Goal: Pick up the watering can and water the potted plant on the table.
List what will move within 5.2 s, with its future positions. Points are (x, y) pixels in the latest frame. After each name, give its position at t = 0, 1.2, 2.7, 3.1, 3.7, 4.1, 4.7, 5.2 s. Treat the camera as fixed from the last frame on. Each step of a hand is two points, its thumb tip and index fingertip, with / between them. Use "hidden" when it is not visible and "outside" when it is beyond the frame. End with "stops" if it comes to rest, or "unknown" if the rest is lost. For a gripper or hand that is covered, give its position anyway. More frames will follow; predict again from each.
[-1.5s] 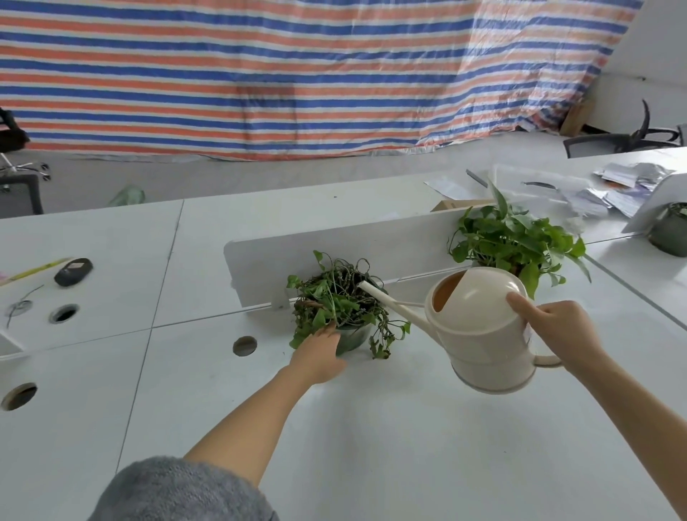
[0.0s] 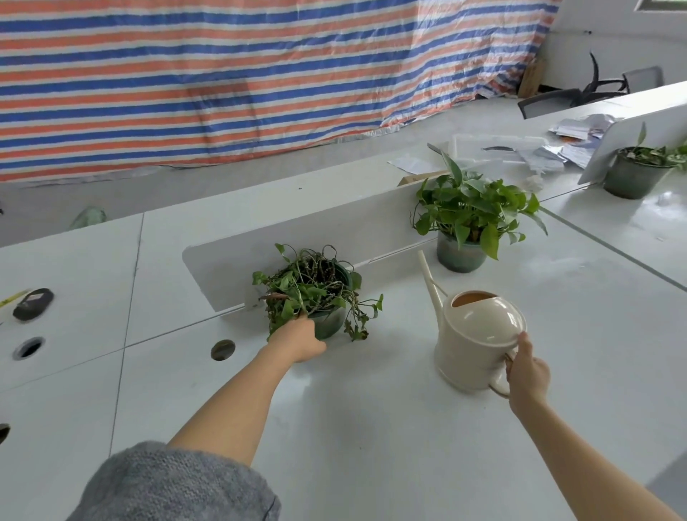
cream watering can: (478, 341) (473, 338) (473, 338) (473, 338) (474, 352) (457, 377) (328, 428) outside
straggly dark-leaved potted plant: (315, 298) (313, 296) (327, 291) stops
left hand: (320, 341)/(310, 332) (246, 298)/(254, 297) (282, 311)/(277, 317) (280, 349)/(281, 355) (275, 382)/(278, 385) (293, 387)/(298, 390) (230, 409)/(242, 417) outside
right hand: (522, 333)/(514, 368) (334, 311)/(329, 321) (390, 290)/(391, 278) (490, 337)/(508, 319) (476, 349)/(491, 373) (483, 359)/(498, 388) (373, 377)/(396, 420) outside

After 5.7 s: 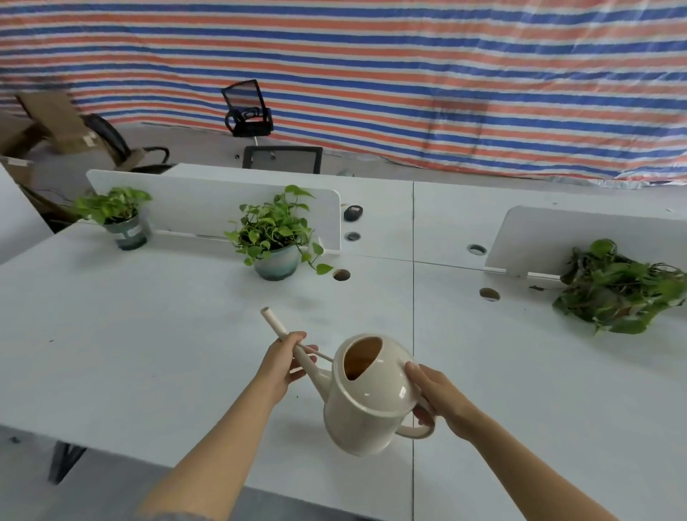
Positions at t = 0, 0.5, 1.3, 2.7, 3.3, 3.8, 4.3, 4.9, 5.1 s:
cream watering can: (370, 393) (332, 356) (301, 303) (289, 263) (280, 242) (304, 266) (331, 293) (360, 328) (359, 328)
left hand: (305, 334)/(309, 337) (273, 310)/(278, 313) (262, 258)/(274, 241) (245, 263)/(253, 250) (245, 264)/(248, 257) (247, 264)/(249, 256) (248, 267)/(254, 253) stops
right hand: (399, 357)/(396, 388) (358, 321)/(367, 343) (323, 286)/(318, 295) (288, 232)/(317, 237) (276, 208)/(304, 211) (307, 232)/(333, 235) (366, 264)/(357, 297) (404, 327)/(391, 332) (405, 329)/(386, 335)

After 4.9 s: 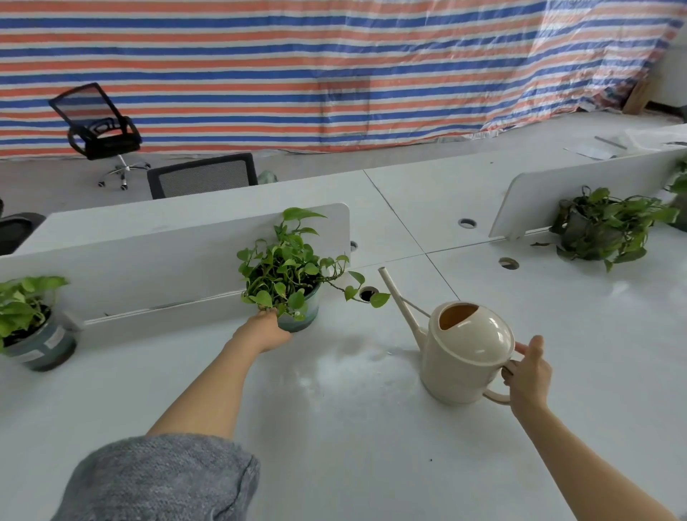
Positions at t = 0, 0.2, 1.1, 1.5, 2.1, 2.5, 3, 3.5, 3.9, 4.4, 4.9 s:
cream watering can: (464, 352) (463, 353) (471, 342) (471, 342) (471, 342) (471, 342) (471, 342) (477, 357) (371, 387) (188, 472) (90, 470)
left hand: (287, 333)/(273, 304) (286, 334)/(273, 305) (232, 301)/(232, 294) (252, 284)/(258, 279) (265, 304)/(270, 302) (278, 302)/(277, 309) (342, 365)/(336, 367) (341, 397)/(340, 409) (241, 404)/(240, 413) (42, 482)/(69, 480) outside
right hand: (534, 337)/(506, 344) (535, 339)/(502, 350) (338, 318)/(333, 324) (319, 290)/(317, 284) (337, 257)/(334, 269) (388, 251)/(385, 248) (497, 325)/(508, 324) (503, 326)/(519, 361) (392, 339)/(424, 367) (202, 419)/(230, 449) (134, 416)/(140, 459)

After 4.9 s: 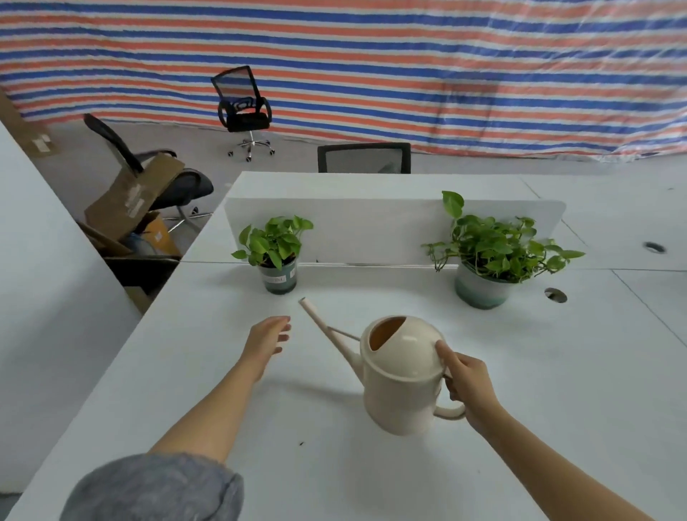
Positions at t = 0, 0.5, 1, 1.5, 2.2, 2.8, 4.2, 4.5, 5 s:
cream watering can: (401, 374) (375, 322) (351, 299) (357, 282) (338, 274) (353, 277) (410, 328) stops
left hand: (287, 318)/(292, 322) (292, 270)/(293, 256) (273, 245)/(274, 231) (272, 245)/(274, 232) (270, 245)/(270, 230) (270, 246)/(271, 231) (270, 309)/(273, 314) (272, 310)/(276, 315) (264, 296)/(267, 299)
right hand: (435, 343)/(453, 376) (402, 295)/(408, 318) (368, 267)/(372, 279) (369, 246)/(385, 254) (344, 238)/(363, 243) (360, 240)/(380, 245) (449, 320)/(435, 330) (459, 306)/(442, 319) (357, 257)/(348, 263)

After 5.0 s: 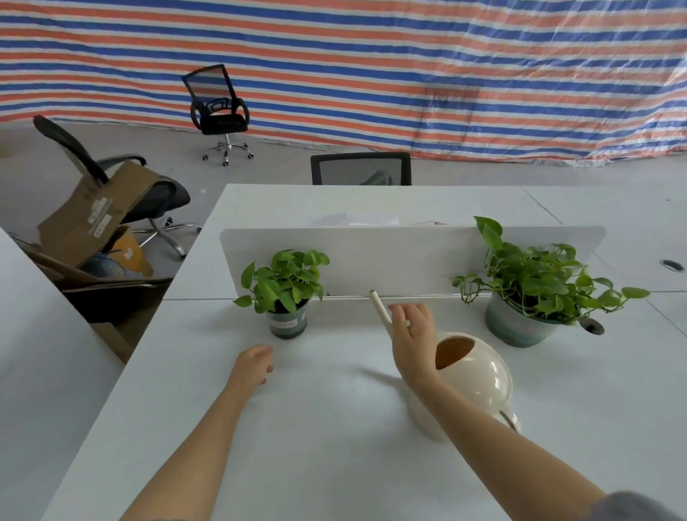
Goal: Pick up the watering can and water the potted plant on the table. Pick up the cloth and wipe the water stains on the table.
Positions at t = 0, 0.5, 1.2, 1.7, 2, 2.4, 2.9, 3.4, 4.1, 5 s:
left hand: (274, 351)/(277, 353) (256, 306)/(264, 295) (243, 332)/(253, 334) (331, 353)/(336, 355) (458, 358)/(468, 366) outside outside outside outside outside
right hand: (396, 308)/(384, 314) (332, 296)/(322, 299) (344, 305)/(330, 316) (418, 349)/(404, 354) (571, 394)/(560, 402) outside outside outside unknown

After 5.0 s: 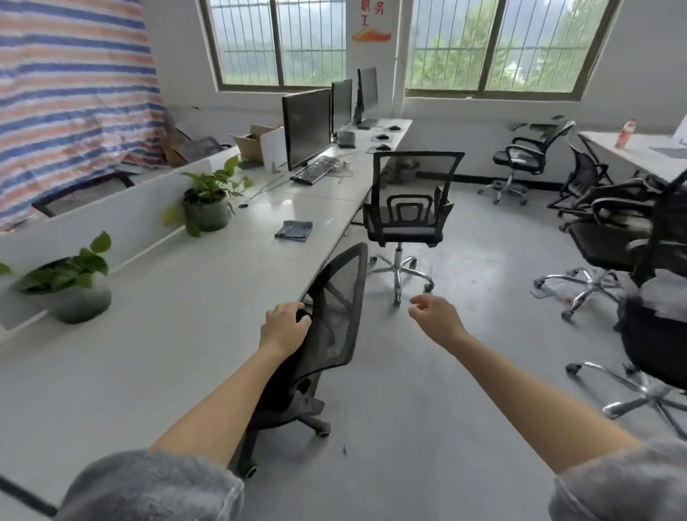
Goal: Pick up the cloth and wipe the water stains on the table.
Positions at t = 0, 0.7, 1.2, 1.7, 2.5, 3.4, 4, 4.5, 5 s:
blue striped cloth: (294, 230) (294, 230) (294, 230) (299, 230) (283, 192) (244, 230) (246, 215) (204, 238) (257, 234)
left hand: (304, 318)/(302, 308) (322, 253)/(325, 257) (304, 237)/(300, 238) (291, 229)/(295, 232) (254, 187)/(261, 181) (230, 254)/(221, 271) stops
right hand: (412, 309)/(411, 302) (383, 232)/(381, 236) (351, 222)/(347, 227) (325, 201)/(322, 207) (281, 195)/(285, 191) (248, 237)/(233, 235) (242, 214)/(229, 213) (217, 235)/(197, 234) (267, 235)/(252, 234)

